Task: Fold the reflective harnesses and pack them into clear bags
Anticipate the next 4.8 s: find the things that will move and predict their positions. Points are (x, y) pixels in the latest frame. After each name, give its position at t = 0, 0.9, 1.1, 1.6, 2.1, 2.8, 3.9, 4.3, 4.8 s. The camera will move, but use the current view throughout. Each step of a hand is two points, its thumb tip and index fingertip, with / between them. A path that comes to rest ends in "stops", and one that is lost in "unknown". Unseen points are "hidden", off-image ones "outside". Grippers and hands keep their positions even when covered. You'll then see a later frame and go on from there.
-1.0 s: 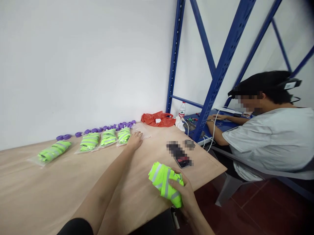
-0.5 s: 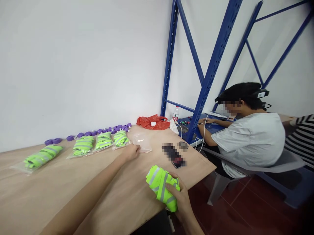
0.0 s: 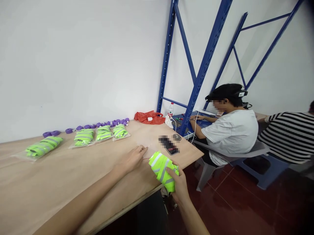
folded neon yellow reflective harness: (164, 170) (150, 169) (148, 170) (146, 169) (143, 167) (143, 165) (124, 167) (112, 158) (126, 163)
clear plastic bag: (142, 148) (133, 139) (125, 141) (126, 147) (116, 154) (112, 157) (122, 166) (112, 158) (126, 167)
left hand: (142, 156)/(148, 150) (125, 155)/(128, 160) (129, 150)/(124, 147) (143, 158)/(141, 156) (134, 163)/(136, 163) (139, 173)/(137, 178) unknown
right hand: (167, 167)/(169, 159) (154, 165)/(153, 160) (151, 166)/(153, 160) (149, 165)/(151, 160) (147, 162)/(148, 156) (147, 162)/(148, 157) (140, 170)/(140, 163) (145, 171)/(141, 173) (140, 173)/(146, 176)

